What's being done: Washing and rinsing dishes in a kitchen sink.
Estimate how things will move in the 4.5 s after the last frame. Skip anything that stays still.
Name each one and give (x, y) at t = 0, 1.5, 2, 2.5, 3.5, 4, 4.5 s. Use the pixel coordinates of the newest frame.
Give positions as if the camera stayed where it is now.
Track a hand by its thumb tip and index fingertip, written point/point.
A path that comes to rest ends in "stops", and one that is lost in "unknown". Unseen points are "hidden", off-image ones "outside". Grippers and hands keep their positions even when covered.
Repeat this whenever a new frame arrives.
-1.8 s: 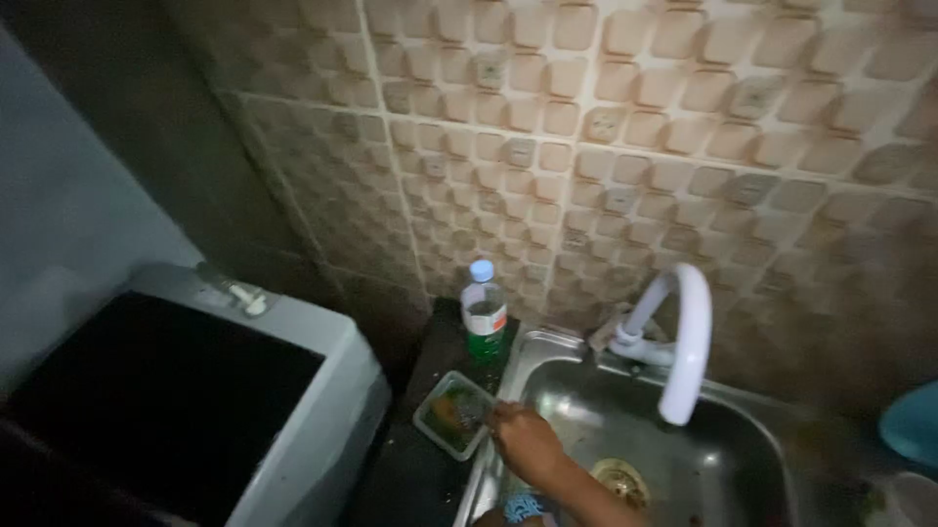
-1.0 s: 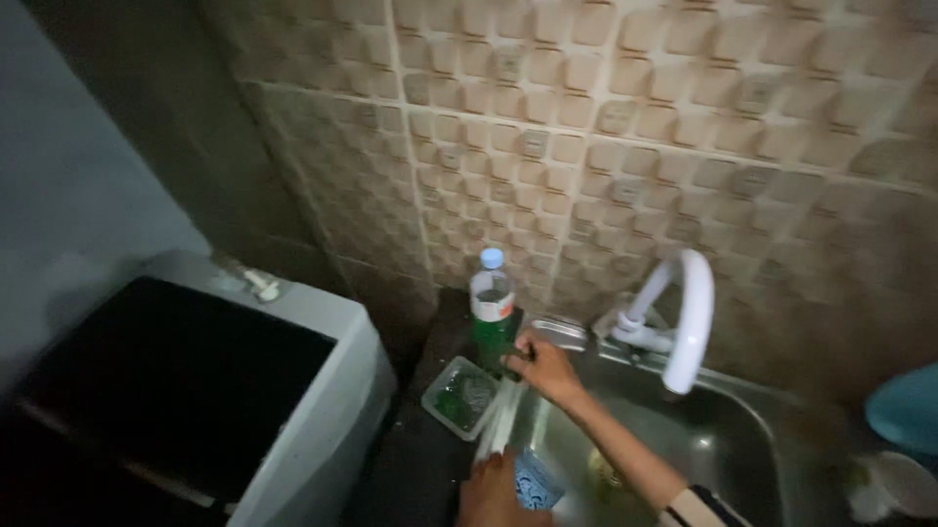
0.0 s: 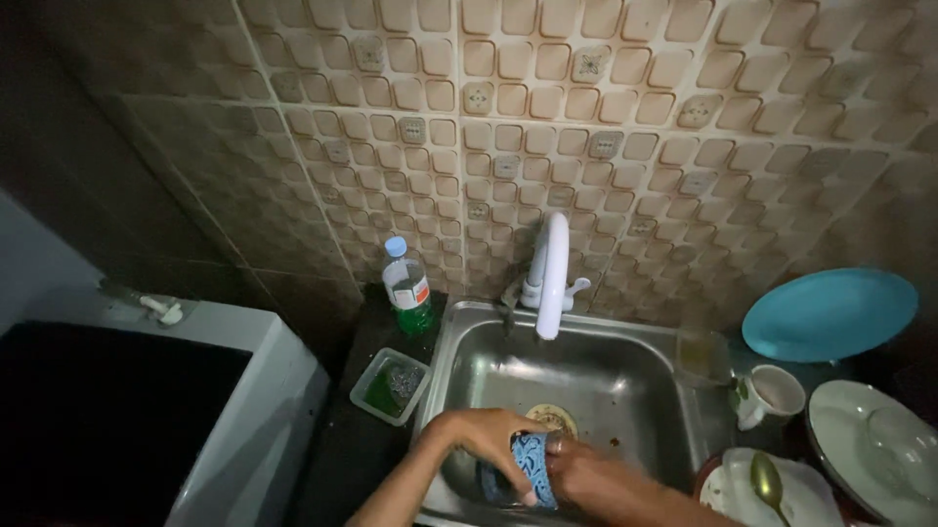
clear cup with blue patterned rim: (520, 468) (542, 458) (562, 425) (535, 389) (407, 457) (511, 400) (532, 410)
green and yellow sponge: hidden (575, 433) (566, 432) (580, 414) (405, 387) (387, 401) (387, 401)
left hand: (526, 497)/(545, 451) (539, 502)/(572, 425) (554, 471)/(563, 387) (550, 415)/(528, 366) (437, 467)/(380, 427) (526, 429)/(503, 381) (566, 421)/(540, 377)
right hand: (544, 478)/(532, 471) (585, 490)/(569, 470) (563, 439)/(554, 420) (584, 438)/(587, 398) (435, 377)/(433, 361) (550, 393)/(557, 387) (523, 356)/(531, 368)

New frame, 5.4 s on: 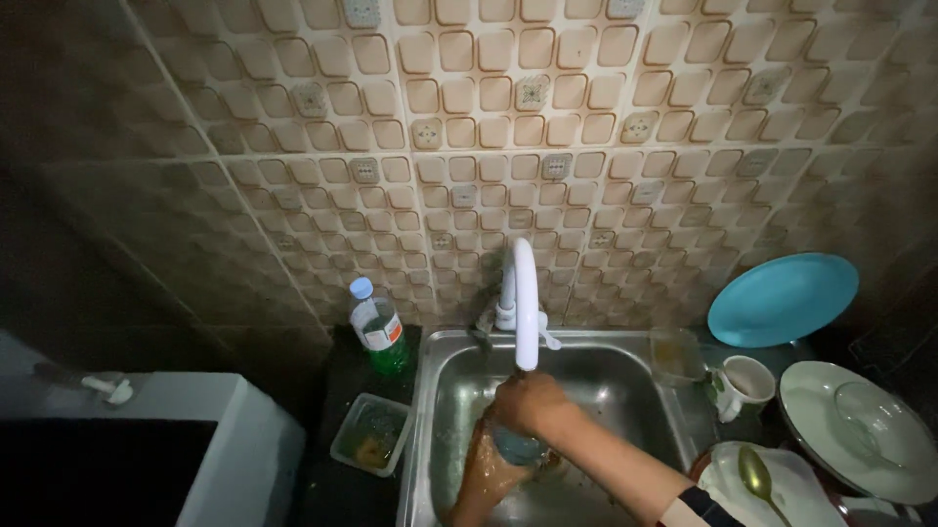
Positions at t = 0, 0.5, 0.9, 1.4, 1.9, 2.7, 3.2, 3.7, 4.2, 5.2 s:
clear cup with blue patterned rim: (517, 441) (528, 454) (524, 441) (509, 440) (512, 452) (517, 472) (657, 427) outside outside outside
left hand: (540, 470)/(512, 415) (502, 410)/(529, 418) (545, 454)/(534, 415) (537, 455)/(524, 419) (540, 455)/(521, 414) (496, 443)/(513, 450) (604, 432)/(588, 442) (880, 496)/(881, 482) (933, 489)/(932, 477) (880, 475)/(876, 459)
right hand: (506, 405)/(511, 401) (499, 426)/(506, 420) (497, 405)/(506, 397) (510, 416)/(512, 412) (519, 410)/(527, 406) (527, 474)/(521, 424) (660, 476)/(669, 406) outside outside (915, 439)/(918, 424)

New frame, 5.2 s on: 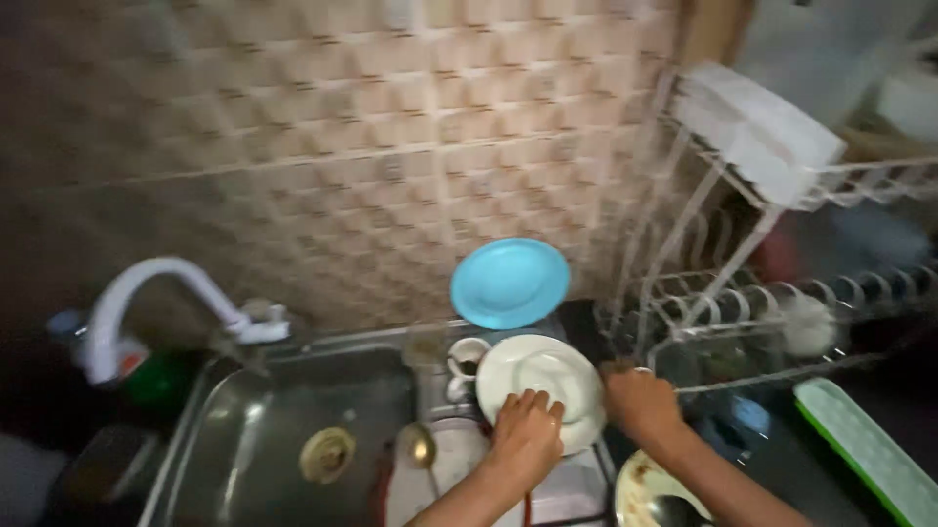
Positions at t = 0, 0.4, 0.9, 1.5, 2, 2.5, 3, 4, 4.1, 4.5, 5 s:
white mug with lemon and leaf print: (467, 365) (467, 365) (467, 365) (467, 365) (480, 367) (495, 365) (468, 385) (234, 459) (244, 452) (281, 455) (270, 481)
silver spoon: (463, 363) (461, 360) (461, 403) (461, 480) hidden hidden hidden (454, 464) stops
white faucet lever: (277, 316) (277, 316) (277, 316) (277, 316) (277, 316) (277, 316) (277, 316) (260, 322) (258, 322) (277, 347) (276, 349)
left hand: (548, 434)/(551, 420) (387, 429)/(386, 407) (373, 431)/(376, 416) (403, 437)/(409, 425) (387, 433)/(389, 419) (376, 440)/(375, 426) (393, 440)/(395, 423) (291, 468)/(290, 468) (298, 465)/(297, 466) (288, 453)/(279, 441) (264, 476)/(262, 478)
right hand: (607, 396)/(616, 382) (475, 375)/(481, 366) (458, 366)/(449, 347) outside/(433, 512) (470, 383)/(473, 378) (478, 365)/(489, 371) (466, 377)/(479, 379) (307, 334)/(308, 306) (309, 335)/(308, 310) (331, 377)/(327, 359) (331, 380)/(329, 364)

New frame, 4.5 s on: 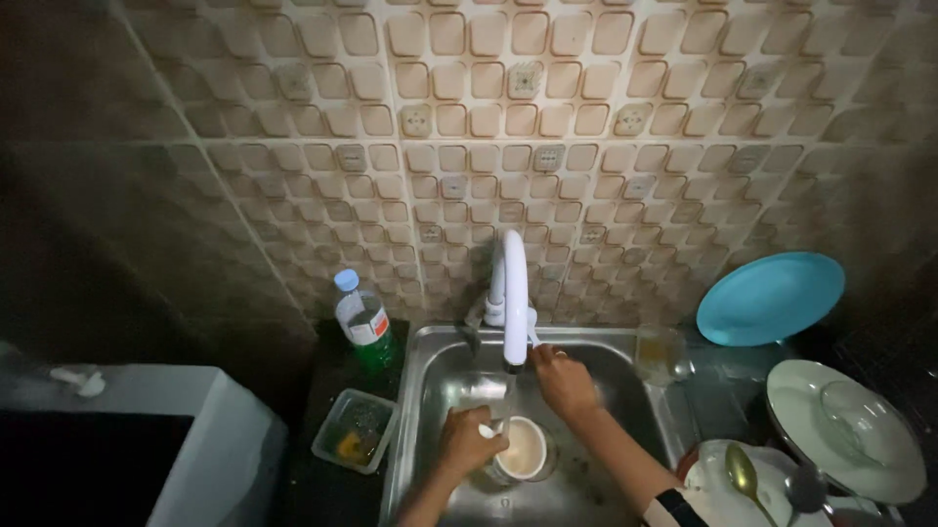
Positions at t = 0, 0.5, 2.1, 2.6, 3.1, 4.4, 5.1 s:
green and yellow sponge: (352, 445) (352, 445) (352, 445) (370, 437) (436, 381) hidden hidden
white mug with lemon and leaf print: (514, 449) (499, 475) hidden hidden (483, 458) (539, 469) (540, 477)
white faucet lever: (533, 337) (534, 339) hidden (549, 308) stops
left hand: (507, 446)/(492, 432) (478, 466)/(469, 466) unknown
right hand: (549, 372)/(543, 353) (548, 376)/(544, 359) (497, 383)/(488, 363) (378, 452)/(380, 446) (452, 375)/(455, 363) (541, 446)/(543, 459) (567, 486)/(554, 469)

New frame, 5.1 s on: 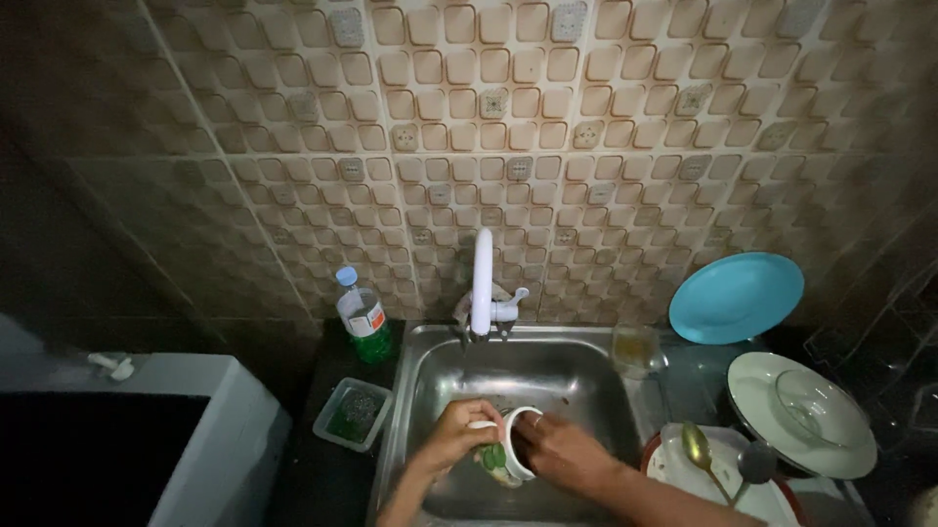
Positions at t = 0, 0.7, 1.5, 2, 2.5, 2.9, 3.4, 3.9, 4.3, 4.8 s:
green and yellow sponge: hidden (513, 438) (491, 412) (500, 417) (514, 430) (523, 409) (530, 424) (500, 411) (523, 370) (544, 381)
white mug with lemon and leaf print: (507, 446) (496, 455) (484, 429) (493, 431) (509, 431) (502, 442) (515, 428) (508, 396) (509, 400) (522, 422)
left hand: (498, 433)/(498, 429) (493, 436)/(500, 419) (455, 372)/(447, 395) (477, 377)/(468, 396) (493, 376)/(482, 392) (493, 381)/(479, 399) (513, 375)/(494, 394) (474, 374)/(474, 379) (471, 376)/(474, 383) (481, 389)/(477, 395)
right hand: (535, 460)/(525, 445) (507, 428)/(502, 443) (520, 449)/(494, 409) (522, 453)/(496, 434) (504, 435)/(505, 440) (545, 454)/(530, 441) (537, 437)/(522, 425) (505, 451)/(491, 423) (540, 388)/(524, 355) (555, 390)/(543, 369)

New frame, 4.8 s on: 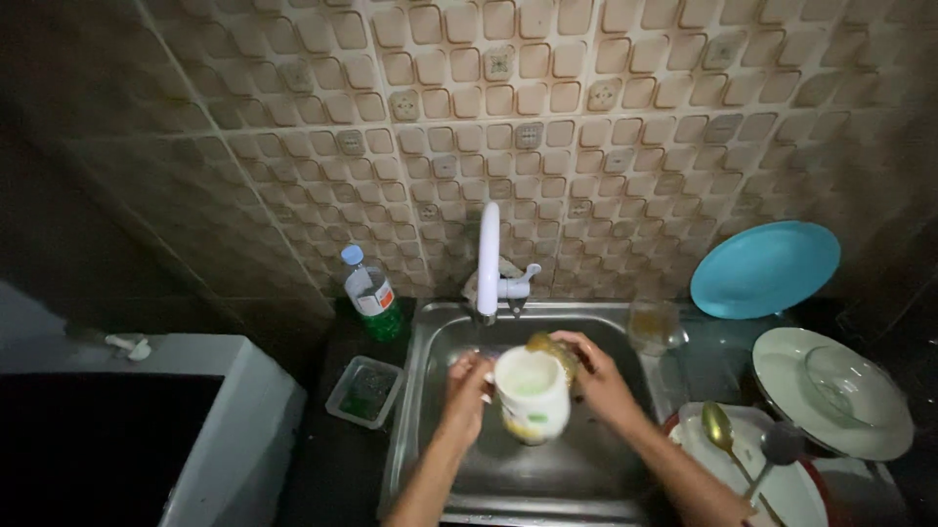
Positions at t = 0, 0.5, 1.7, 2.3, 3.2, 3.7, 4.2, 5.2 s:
green and yellow sponge: (551, 353) (569, 387) (360, 387) stops
white mug with lemon and leaf print: (531, 394) (525, 383) (472, 403) (510, 397) (498, 386) (508, 402) stops
left hand: (489, 361)/(485, 367) (480, 353)/(473, 364) (440, 383)/(437, 398) (480, 374)/(479, 373) (519, 425)/(537, 414) (491, 395)/(488, 374) (483, 392)/(476, 381) (499, 393)/(491, 380)
right hand: (564, 362)/(552, 341) (535, 381)/(519, 387) (536, 321)/(540, 311) (477, 371)/(491, 364) (482, 361)/(492, 360) (482, 374)/(493, 366) (491, 381)/(504, 370) (489, 386)/(498, 375)

